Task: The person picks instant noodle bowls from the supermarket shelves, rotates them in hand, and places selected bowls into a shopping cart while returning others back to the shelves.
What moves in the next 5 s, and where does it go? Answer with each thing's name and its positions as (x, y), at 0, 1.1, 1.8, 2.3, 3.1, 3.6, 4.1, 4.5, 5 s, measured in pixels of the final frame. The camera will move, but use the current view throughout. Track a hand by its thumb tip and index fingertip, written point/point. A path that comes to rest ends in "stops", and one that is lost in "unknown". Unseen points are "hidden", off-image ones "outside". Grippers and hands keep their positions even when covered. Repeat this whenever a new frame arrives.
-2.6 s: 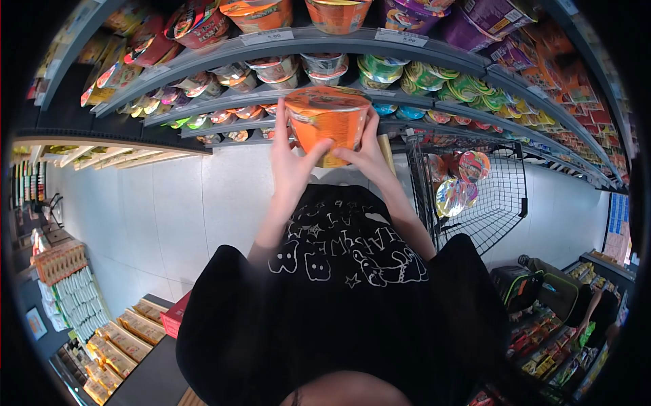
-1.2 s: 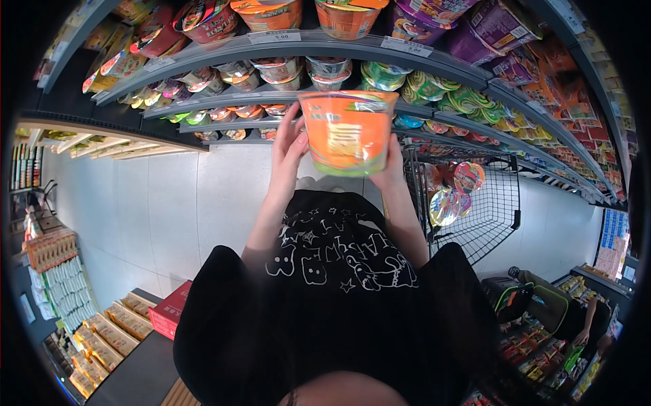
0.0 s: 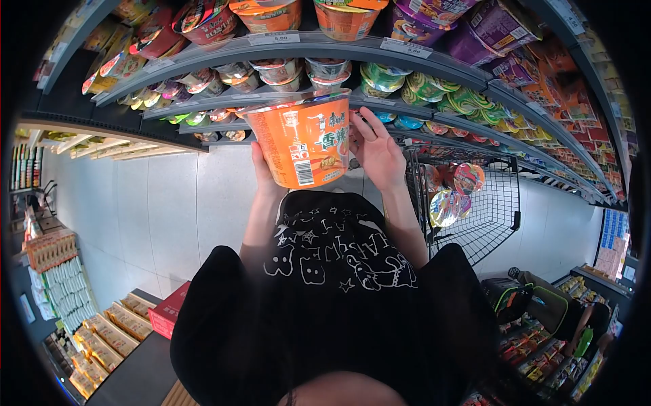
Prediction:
orange instant noodle bowl: (302, 140) (282, 133) (354, 148) (435, 191) (432, 170) (434, 170) (439, 172) (508, 181) (508, 181)
black wire shopping cart: (468, 206) (468, 206) (468, 206) (468, 206) (468, 206) (468, 206) (468, 206) (485, 203) (518, 203)
left hand: (248, 144)/(282, 122) (249, 142)/(276, 124) (305, 168)/(295, 129) (394, 213)/(413, 159) (380, 178)/(393, 155) (379, 176)/(389, 155) (401, 186)/(411, 156) (427, 186)/(444, 163) (468, 189)/(478, 162)
right hand: (395, 139)/(360, 108) (415, 123)/(388, 101) (384, 142)/(363, 130) (468, 197)/(449, 184) (437, 184)/(437, 184) (431, 183)/(431, 181) (424, 174)/(424, 172) (436, 169)/(438, 164) (469, 167)/(479, 154)

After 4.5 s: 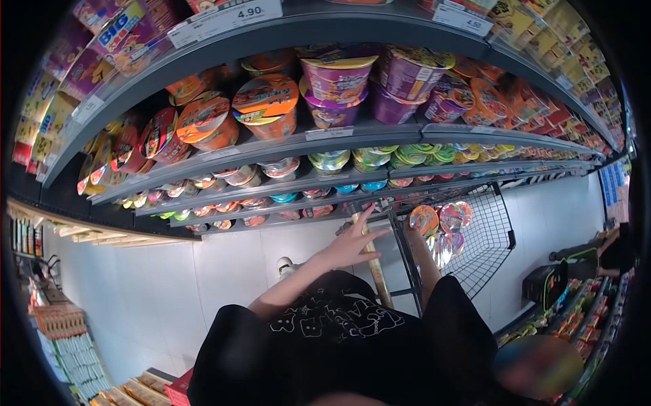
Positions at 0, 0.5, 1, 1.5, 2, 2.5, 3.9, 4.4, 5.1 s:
purple and yellow instant noodle bowl: (414, 73) (414, 73) (414, 73) (414, 73) (414, 73) (415, 68) (399, 187) (390, 195) (401, 192)
black wire shopping cart: (452, 246) (474, 244) (490, 228) (501, 220) (507, 223) stops
left hand: (376, 256)/(388, 230) (421, 245)/(426, 216) (446, 233)/(453, 205) (460, 228)/(467, 205) (459, 221)/(465, 201) (432, 194)/(431, 180) (366, 186)/(384, 176) (347, 196)/(375, 179) unknown
right hand: (403, 224)/(405, 218) (426, 219)/(432, 203) (452, 210)/(451, 203) (468, 210)/(468, 204) (473, 165)/(477, 154) (405, 89)/(457, 60) (434, 185)/(414, 175) (425, 199)/(412, 177) (428, 192)/(416, 179)

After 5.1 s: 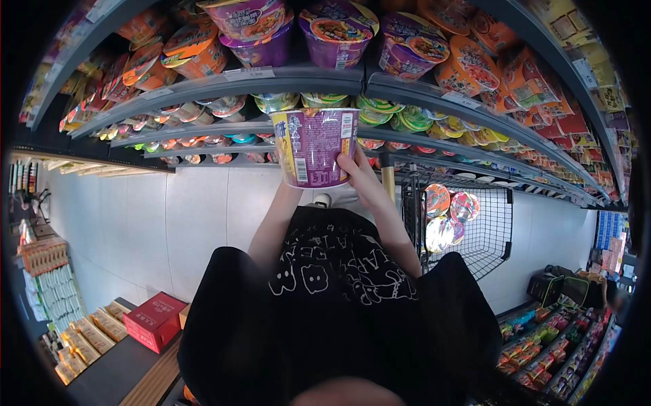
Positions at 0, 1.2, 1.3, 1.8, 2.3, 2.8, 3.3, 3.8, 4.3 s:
purple and yellow instant noodle bowl: (315, 147) (319, 145) (319, 145) (320, 146) (322, 145) (333, 133) (344, 124) (440, 200) (481, 250)
right hand: (338, 152)/(340, 135) (343, 150)/(343, 134) (343, 150)/(343, 134) (343, 152)/(344, 133) (340, 153)/(348, 132) (359, 151)/(380, 115) (364, 159)/(376, 124) (435, 222)/(441, 203) (480, 258)/(476, 261)

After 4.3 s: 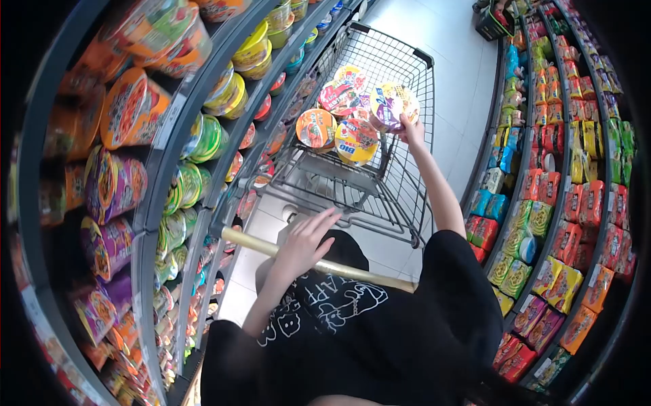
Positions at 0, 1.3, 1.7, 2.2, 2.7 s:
purple and yellow instant noodle bowl: (393, 108) (391, 90) stops
black wire shopping cart: (358, 142) (353, 119) (372, 103) (367, 105) (362, 145)
left hand: (331, 241)/(336, 216) (346, 222)/(346, 191) (360, 185)/(362, 164) (369, 171)/(366, 159) (340, 222)/(331, 226)
right hand: (401, 113)/(403, 116) (326, 166)/(326, 162) (339, 141)/(338, 144) (353, 136)/(346, 135) (330, 155)/(333, 162)

